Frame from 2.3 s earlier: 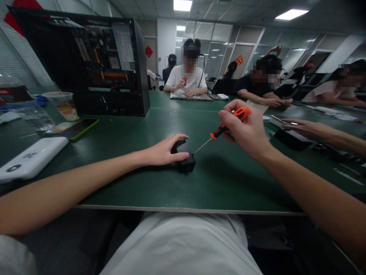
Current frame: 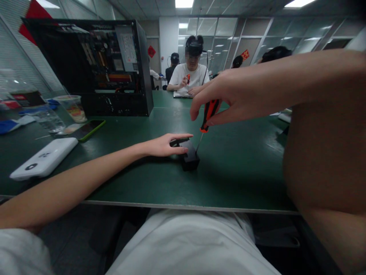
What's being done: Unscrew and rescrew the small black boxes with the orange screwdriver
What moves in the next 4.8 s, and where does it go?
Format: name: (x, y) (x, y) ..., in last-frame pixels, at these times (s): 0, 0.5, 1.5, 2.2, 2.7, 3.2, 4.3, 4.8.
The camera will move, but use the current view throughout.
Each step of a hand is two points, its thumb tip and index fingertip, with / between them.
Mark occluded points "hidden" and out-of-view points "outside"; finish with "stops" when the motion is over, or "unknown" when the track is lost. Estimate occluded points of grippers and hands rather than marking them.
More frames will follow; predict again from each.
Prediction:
orange and black screwdriver: (207, 121) (204, 122) (196, 118) (192, 118) (191, 118) (188, 116) (184, 118) (183, 120)
right hand: (209, 128)/(201, 118) (198, 108)/(198, 98) (194, 114)/(191, 117) (190, 114)/(186, 118) (190, 110)/(187, 117) (172, 106)/(183, 110) (179, 107)/(161, 100) (187, 122)/(167, 125)

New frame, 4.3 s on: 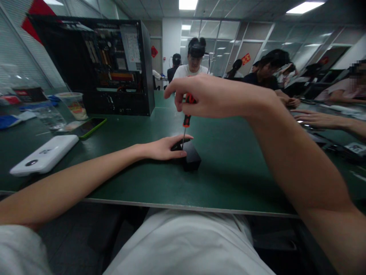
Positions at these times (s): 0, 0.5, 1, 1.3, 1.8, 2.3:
right hand: (182, 108)/(165, 101) (190, 123)/(170, 125) (189, 124)/(186, 124) (195, 120)/(186, 124) (181, 116)/(170, 123) (183, 112)/(173, 115)

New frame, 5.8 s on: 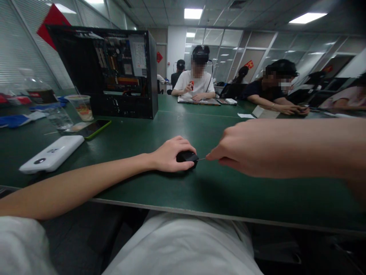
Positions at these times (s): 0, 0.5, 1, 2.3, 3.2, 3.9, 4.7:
orange and black screwdriver: hidden (220, 176) (203, 165) (210, 164) (208, 158) (215, 154) (211, 154)
left hand: (194, 165)/(196, 156) (194, 164)/(195, 155) (196, 167)/(198, 158) (195, 163)/(195, 154) (196, 165)/(197, 154) (195, 158)/(195, 141) (196, 166)/(199, 141)

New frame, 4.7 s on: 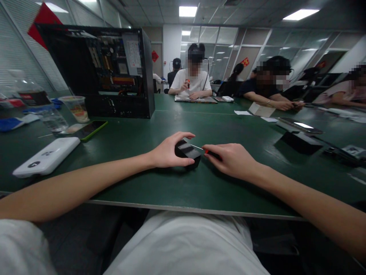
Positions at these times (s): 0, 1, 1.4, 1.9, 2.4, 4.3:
orange and black screwdriver: (208, 151) (205, 150) (207, 147) (214, 150) (211, 152) (200, 169)
flat black box lid: (188, 150) (191, 151) (191, 153) (192, 148) (181, 144) (183, 142)
left hand: (193, 164)/(195, 139) (197, 165)/(196, 147) (195, 162)/(196, 149) (193, 150)/(194, 145) (183, 137)/(181, 142) (183, 137)/(182, 137)

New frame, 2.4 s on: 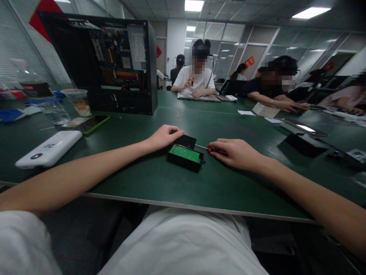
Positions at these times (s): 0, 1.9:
orange and black screwdriver: (213, 150) (203, 168)

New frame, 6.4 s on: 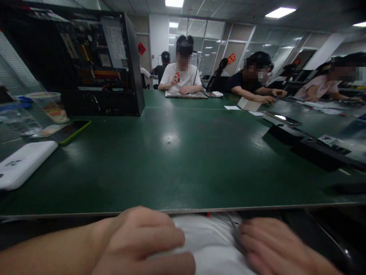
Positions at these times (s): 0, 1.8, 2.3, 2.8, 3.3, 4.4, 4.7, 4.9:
orange and black screwdriver: hidden (177, 148) (160, 129) (173, 135) (176, 131) (216, 125) (227, 124) (229, 123)
small black box: (285, 135) (265, 128) (200, 147) (202, 155) (203, 159) (202, 163) stops
left hand: outside/(186, 264) (171, 153)/(177, 144) (160, 135)/(163, 125) (173, 145)/(181, 140) (182, 143)/(178, 120) (200, 169)/(204, 155) stops
right hand: (259, 241)/(240, 230) (253, 126)/(262, 129) (198, 154)/(193, 141) (206, 168)/(197, 147) (212, 158)/(199, 133) unknown

